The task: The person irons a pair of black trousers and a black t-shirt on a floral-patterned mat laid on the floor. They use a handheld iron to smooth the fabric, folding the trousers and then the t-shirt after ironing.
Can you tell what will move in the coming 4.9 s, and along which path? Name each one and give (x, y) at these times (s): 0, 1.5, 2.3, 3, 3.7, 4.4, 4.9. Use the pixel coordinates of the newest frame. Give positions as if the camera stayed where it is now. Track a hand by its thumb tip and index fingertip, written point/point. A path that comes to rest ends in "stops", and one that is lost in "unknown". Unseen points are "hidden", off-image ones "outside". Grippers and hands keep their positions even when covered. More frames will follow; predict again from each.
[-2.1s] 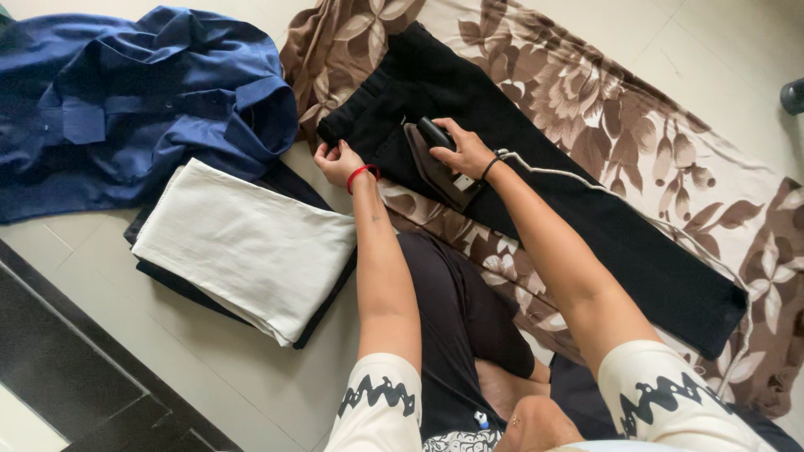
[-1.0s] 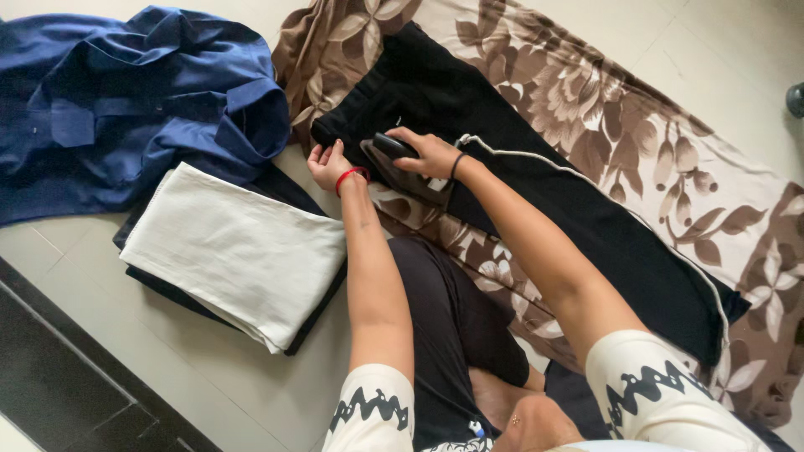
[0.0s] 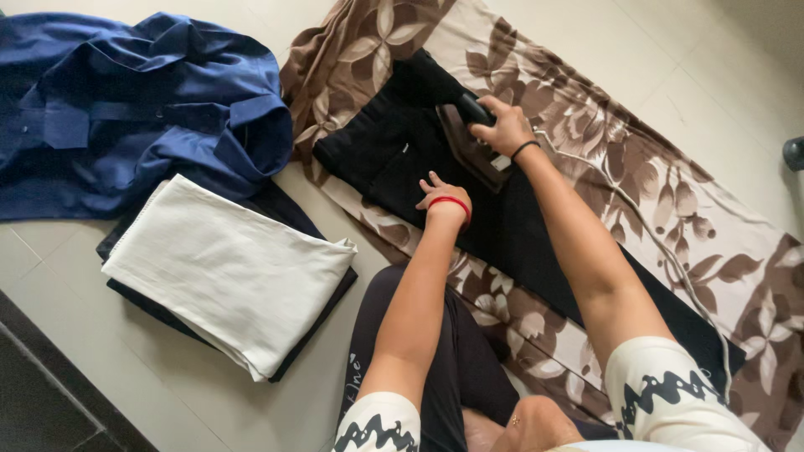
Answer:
dark corded clothes iron: (475, 141) (740, 255) (759, 297) stops
black trousers: (513, 216) (513, 216) (513, 216) (513, 216) (513, 216) (516, 212) (449, 165)
left hand: (462, 225)/(449, 191) (458, 240)/(461, 205) (529, 277)/(535, 252) (526, 288)/(533, 266) (525, 293)/(532, 275) (530, 280)/(537, 264) (470, 178)/(459, 185)
right hand: (474, 130)/(477, 107) (746, 264)/(768, 261) (686, 339)/(706, 350) (677, 346)/(701, 365) (681, 333)/(687, 341) (665, 303)/(690, 306) (487, 224)/(492, 217)

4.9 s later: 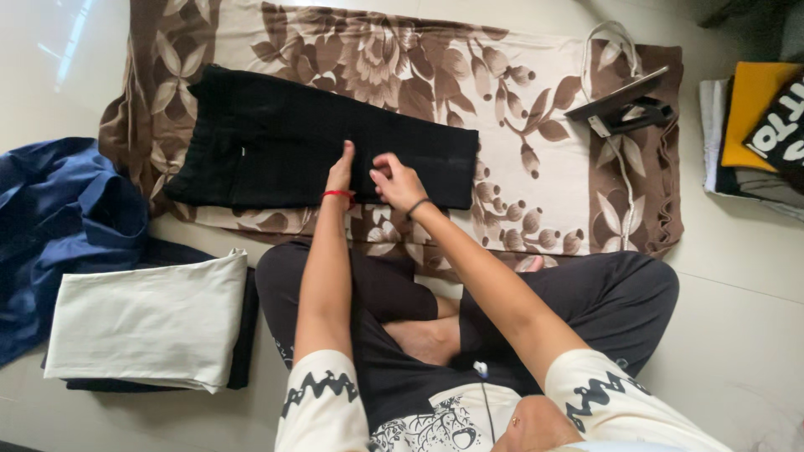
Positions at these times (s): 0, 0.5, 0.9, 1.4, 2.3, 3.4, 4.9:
black trousers: (320, 144) (326, 141) (329, 144) (323, 149) (362, 157) (349, 172) (356, 163)
left hand: (348, 145)/(350, 156) (366, 153)/(350, 148) (397, 171)/(372, 142) (379, 199)/(376, 150) (384, 200)/(383, 168) (321, 155)/(279, 130) (309, 162)/(270, 161)
right hand: (371, 173)/(375, 166) (473, 181)/(481, 179) (466, 172)/(478, 177) (457, 149)/(461, 147) (414, 121)/(429, 108) (318, 119)/(305, 99) (311, 93)/(312, 78)

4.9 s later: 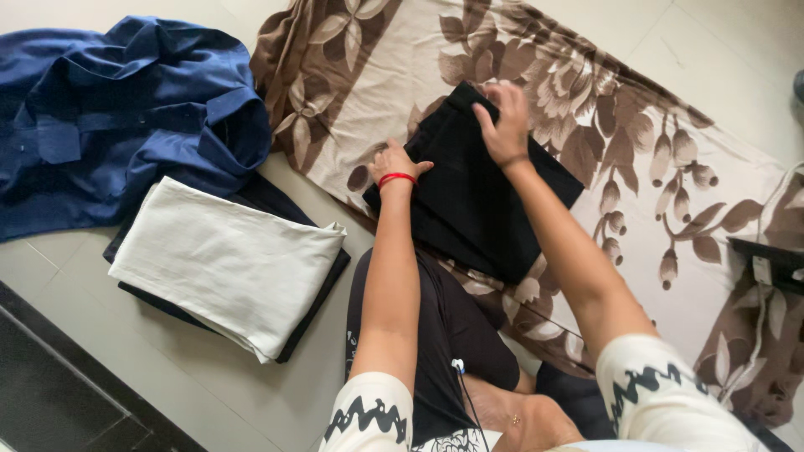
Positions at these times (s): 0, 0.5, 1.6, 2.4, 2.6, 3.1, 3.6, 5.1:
black trousers: (472, 186) (488, 179) (255, 247) (241, 241) (237, 239) (229, 235) stops
black t-shirt with white lettering: outside outside outside outside outside outside (750, 353) (544, 268)
left hand: (431, 166)/(393, 147) (431, 168)/(414, 156) (232, 226)/(194, 218) (655, 308)/(663, 276) (648, 330)/(659, 299) (641, 330)/(648, 297) (548, 234)/(551, 218) (524, 230)/(531, 212)
right hand: (477, 106)/(488, 92) (538, 226)/(547, 237) (320, 321)/(309, 325) outside outside outside outside (600, 291)/(615, 278)

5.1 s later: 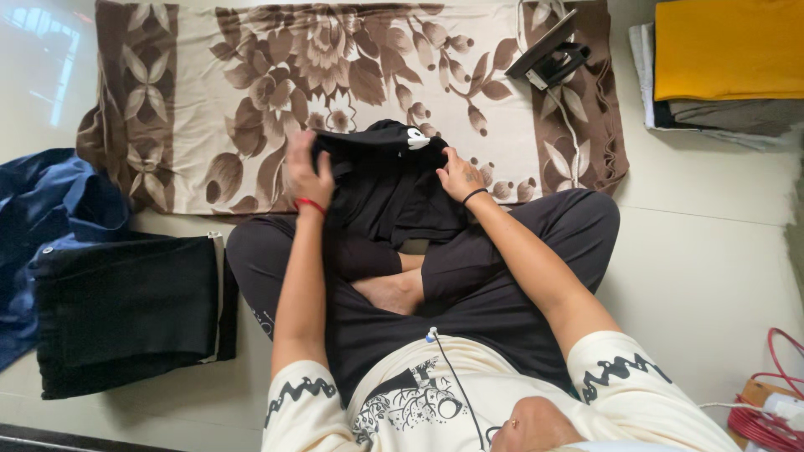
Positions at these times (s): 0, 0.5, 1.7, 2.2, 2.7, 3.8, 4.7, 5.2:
black t-shirt with white lettering: (383, 180) (378, 170) (403, 148) (328, 140) (352, 123) (316, 84) (338, 81) (339, 80)
left hand: (326, 155)/(316, 138) (391, 188)/(386, 185) (314, 112)/(327, 96) (197, 140)/(186, 99) (180, 106)/(179, 80) (267, 141)/(267, 143) (188, 163)/(205, 156) (153, 16)/(160, 8)
right hand: (438, 171)/(445, 156) (421, 212)/(427, 197) (482, 141)/(482, 127) (449, 159)/(451, 136) (477, 37)/(479, 37) (373, 145)/(373, 144) (497, 49)/(496, 50) outside

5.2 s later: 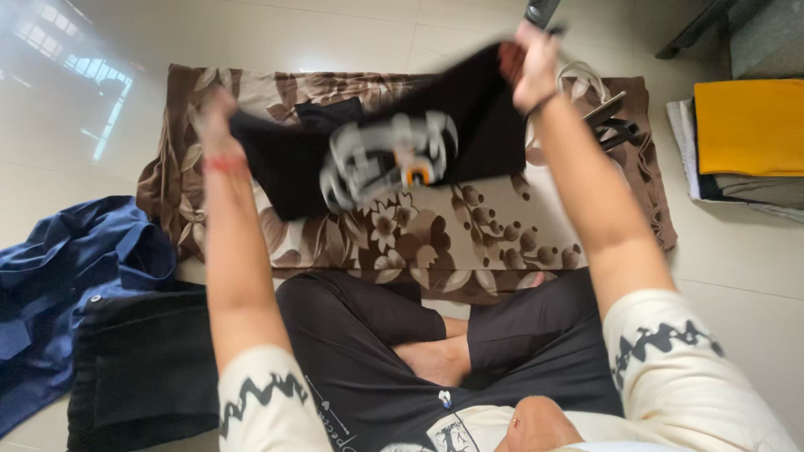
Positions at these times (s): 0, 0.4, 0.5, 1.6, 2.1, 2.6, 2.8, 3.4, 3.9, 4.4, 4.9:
black t-shirt with white lettering: (383, 151) (219, 45) (282, 62) (396, 137) (389, 137) (394, 142) (394, 142) (394, 142) (388, 134) (389, 137) (393, 140)
left hand: (217, 95)/(221, 85) (91, 24)/outside (159, 88)/(147, 62) (338, 245)/(331, 237) (361, 239)/(356, 232) (434, 231)/(425, 206) (432, 228)/(420, 205) (497, 241)/(503, 217) (492, 167)/(487, 162) (520, 204)/(528, 189) (529, 229)/(530, 210)

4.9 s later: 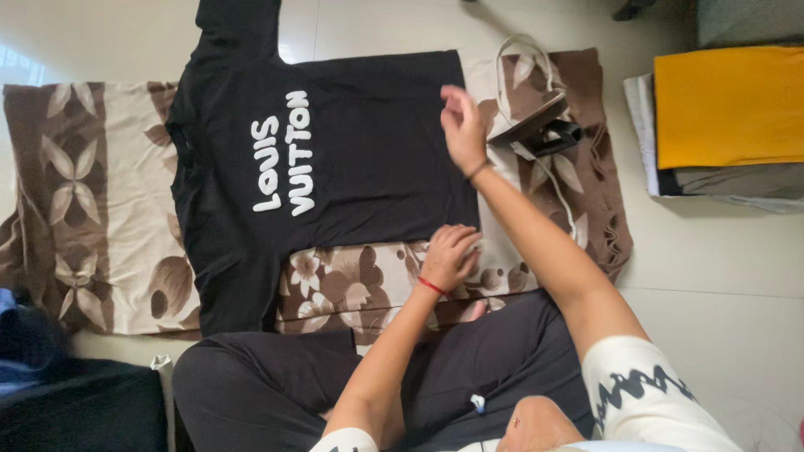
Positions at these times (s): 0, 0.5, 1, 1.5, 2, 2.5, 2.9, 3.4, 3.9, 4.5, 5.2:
dark corded clothes iron: (540, 129) (549, 130) (511, 123) (460, 206) (452, 146) (455, 151) (457, 212) (433, 170) (426, 171) (434, 197) (406, 192)
left hand: (478, 252)/(478, 231) (440, 254)/(428, 227) (430, 253)/(407, 226) (412, 250)/(402, 235) (414, 253)/(407, 228) (411, 254)/(399, 230) (384, 251)/(375, 230) (357, 253)/(338, 236) (354, 252)/(334, 236) (303, 244)/(322, 242) (288, 222)/(294, 222)
right hand: (450, 114)/(451, 94) (550, 141)/(585, 133) (507, 120)/(533, 108) (446, 179)/(468, 175) (446, 116)/(466, 109) (447, 120)/(470, 108) (450, 182)/(468, 175) (430, 139)/(449, 127) (420, 140)/(439, 129) (435, 156)/(452, 155) (400, 167)/(412, 153)

